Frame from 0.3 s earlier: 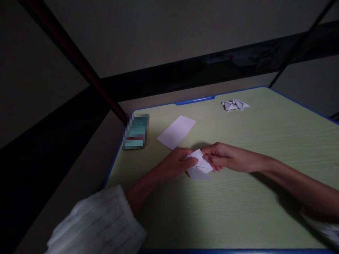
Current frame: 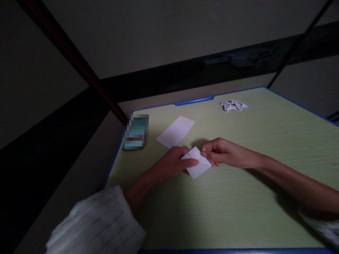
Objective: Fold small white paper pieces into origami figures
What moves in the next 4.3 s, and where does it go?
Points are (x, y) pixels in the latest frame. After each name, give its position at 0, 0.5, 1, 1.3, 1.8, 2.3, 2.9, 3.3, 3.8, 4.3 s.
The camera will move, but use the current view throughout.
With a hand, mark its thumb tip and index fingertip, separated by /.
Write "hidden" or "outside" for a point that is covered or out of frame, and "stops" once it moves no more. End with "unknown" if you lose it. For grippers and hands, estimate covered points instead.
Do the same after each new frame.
folded white paper piece: (196, 162) (189, 151) (192, 145) (192, 146) (192, 146) (192, 148) (185, 142) stops
left hand: (201, 163)/(198, 166) (195, 148)/(193, 150) (195, 145)/(197, 146) (197, 148)/(198, 148) (195, 147)/(198, 147) (198, 150)/(199, 149) (193, 142)/(192, 142) (194, 142)/(193, 142) (196, 146)/(194, 143) (196, 147)/(194, 145)
right hand: (200, 156)/(211, 164) (200, 143)/(200, 144) (195, 149)/(201, 147) (198, 148)/(195, 146) (200, 154)/(196, 156) (199, 158)/(195, 161) (195, 151)/(197, 155) (197, 151)/(200, 154) (196, 152)/(199, 155) (195, 154)/(201, 154)

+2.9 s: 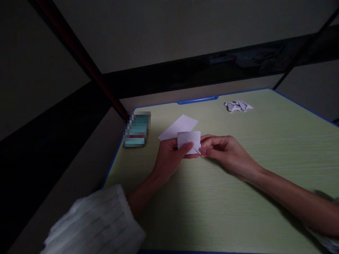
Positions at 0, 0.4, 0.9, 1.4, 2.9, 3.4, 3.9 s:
folded white paper piece: (189, 143) (190, 143) (189, 144) (189, 145) (195, 149) (192, 147) (195, 152)
left hand: (197, 143)/(195, 143) (198, 143)/(196, 142) (200, 147)/(198, 144) (200, 147)/(198, 145) (202, 150)/(201, 149) (198, 146)/(197, 148) (200, 147)/(198, 151)
right hand: (199, 152)/(201, 156) (201, 152)/(204, 155) (200, 152)/(202, 156) (199, 155)/(205, 155) (203, 151)/(213, 165) (199, 145)/(205, 159) (202, 144)/(210, 156)

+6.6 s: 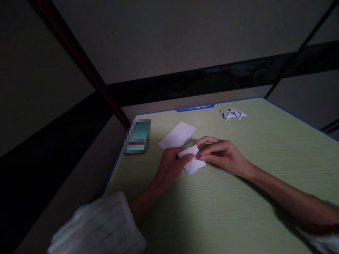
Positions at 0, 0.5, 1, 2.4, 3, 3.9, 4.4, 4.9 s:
folded white paper piece: (192, 159) (196, 161) (195, 161) (192, 161) (195, 166) (194, 164) (197, 162) (197, 163)
left hand: (194, 155)/(191, 162) (197, 157)/(197, 164) (198, 158)/(197, 163) (197, 156)/(196, 159) (200, 160)/(198, 168) (199, 159)/(198, 165) (199, 157)/(196, 161) (200, 161)/(199, 165)
right hand: (199, 159)/(197, 160) (197, 154)/(202, 156) (197, 155)/(199, 155) (197, 156)/(202, 157) (195, 157)/(198, 157) (195, 157)/(203, 164) (201, 155)/(208, 167) (198, 158)/(201, 167)

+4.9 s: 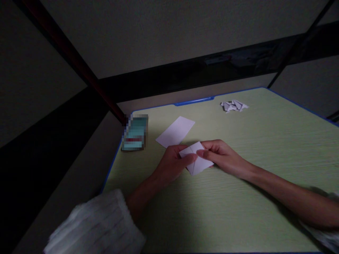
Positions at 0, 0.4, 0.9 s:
right hand: (197, 153)/(200, 162) (198, 152)/(201, 162) (201, 160)/(210, 166)

